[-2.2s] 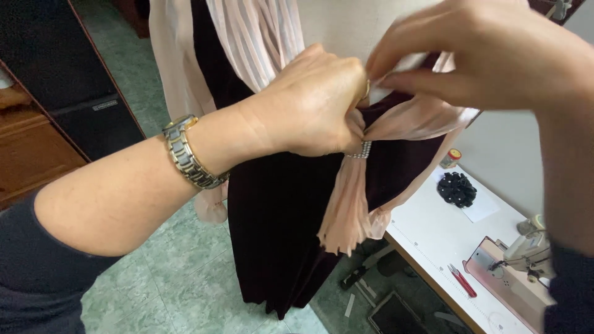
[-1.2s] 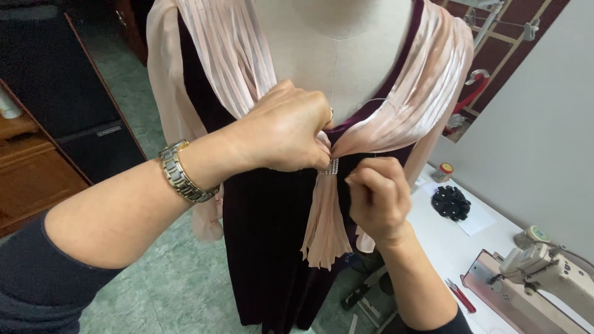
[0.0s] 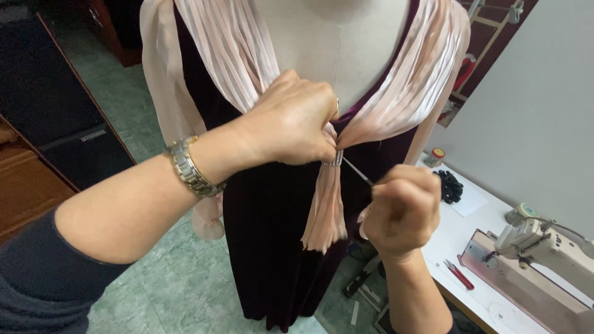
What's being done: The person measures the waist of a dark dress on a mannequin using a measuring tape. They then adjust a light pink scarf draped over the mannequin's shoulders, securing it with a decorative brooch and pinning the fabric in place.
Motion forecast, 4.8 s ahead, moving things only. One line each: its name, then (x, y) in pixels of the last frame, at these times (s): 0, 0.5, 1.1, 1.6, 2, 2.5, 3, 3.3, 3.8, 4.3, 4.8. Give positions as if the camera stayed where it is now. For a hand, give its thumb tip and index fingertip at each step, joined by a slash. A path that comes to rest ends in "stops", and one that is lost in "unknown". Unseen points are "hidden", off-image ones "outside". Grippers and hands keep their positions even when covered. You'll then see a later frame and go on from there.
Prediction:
sewing needle with white thread: (371, 185) (352, 182) (342, 172) (351, 88) hidden hidden hidden hidden (351, 96) (347, 99) (346, 106)
light pink pleated scarf: (340, 142) (341, 149) (339, 147) (342, 147) (343, 150) (344, 149) (347, 148) (345, 144) (352, 143) stops
left hand: (325, 152)/(308, 146) (325, 155)/(309, 147) (327, 156)/(313, 148) (314, 141)/(316, 152) (299, 131)/(314, 152) (307, 133)/(309, 151) (300, 133)/(311, 150) (318, 127)/(310, 144) (327, 108)/(316, 146) stops
right hand: (380, 180)/(373, 191) (385, 196)/(379, 196) (340, 180)/(352, 166) (354, 84)/(362, 91) (370, 119)/(378, 116) (350, 82)/(365, 90) (352, 131)/(344, 143) (351, 121)/(363, 132) (353, 91)/(382, 97) (346, 77)/(341, 107) (342, 88)/(356, 95)

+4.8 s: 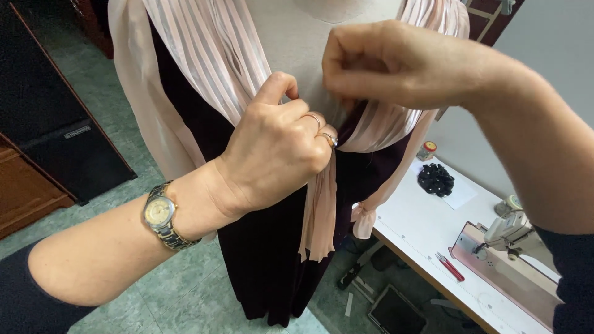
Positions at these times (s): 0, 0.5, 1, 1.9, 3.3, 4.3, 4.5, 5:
sewing needle with white thread: (335, 107) (335, 113) (336, 105) hidden (338, 173) (542, 272) (550, 303) (403, 213)
light pink pleated scarf: (341, 148) (341, 149) (335, 147) (327, 141) stops
left hand: (312, 106)/(301, 147) (304, 113)/(303, 147) (304, 135)/(295, 151) (305, 144)/(287, 145) (302, 142)/(288, 135) (301, 143)/(289, 140) stops
right hand: (330, 88)/(345, 96) (341, 113)/(345, 114) (334, 97)/(350, 102) (312, 173)/(318, 172) (352, 177)/(354, 178) (547, 291)/(529, 287) (557, 306)/(539, 300) (407, 223)/(410, 215)

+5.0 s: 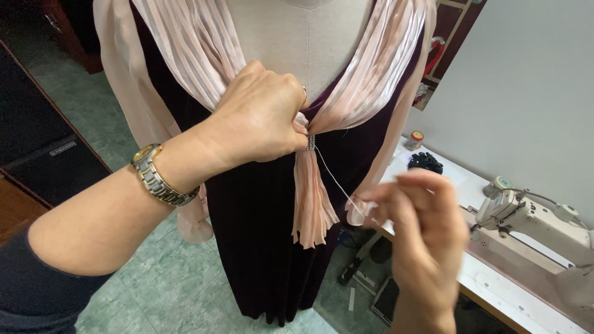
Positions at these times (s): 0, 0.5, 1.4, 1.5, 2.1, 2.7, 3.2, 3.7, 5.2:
sewing needle with white thread: (390, 184) (323, 149) (318, 151) (317, 150) (313, 145) (317, 148) (318, 147) (317, 146) hidden
light pink pleated scarf: (311, 127) (309, 132) (308, 133) (308, 133) (309, 132) (310, 132) (313, 132) (314, 133) (325, 129)
left hand: (286, 129)/(277, 126) (290, 136)/(274, 133) (290, 135)/(271, 131) (289, 134)/(270, 129) (289, 131)/(274, 133) (286, 132)/(276, 127) (292, 133)/(276, 122) (292, 134)/(277, 117) (281, 99)/(290, 124)
right hand: (395, 192)/(397, 184) (327, 165)/(329, 158) (326, 159)/(321, 159) (325, 159)/(320, 157) (324, 150)/(325, 156) (328, 157)/(328, 155) (333, 160)/(328, 163) (329, 152)/(326, 159) (318, 100)/(313, 115)

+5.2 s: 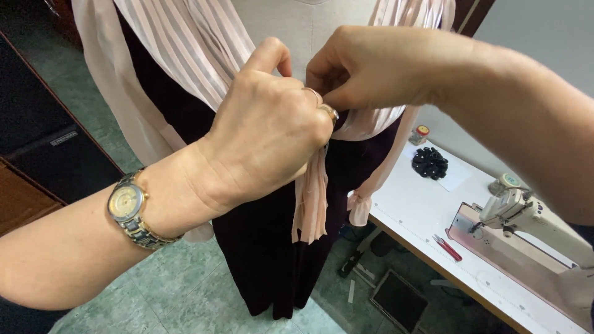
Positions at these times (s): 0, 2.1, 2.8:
light pink pleated scarf: (334, 135) (310, 145) (310, 145)
left hand: (288, 103)/(297, 130) (309, 92)/(299, 67) (259, 198)/(228, 191)
right hand: (328, 104)/(322, 120) outside outside

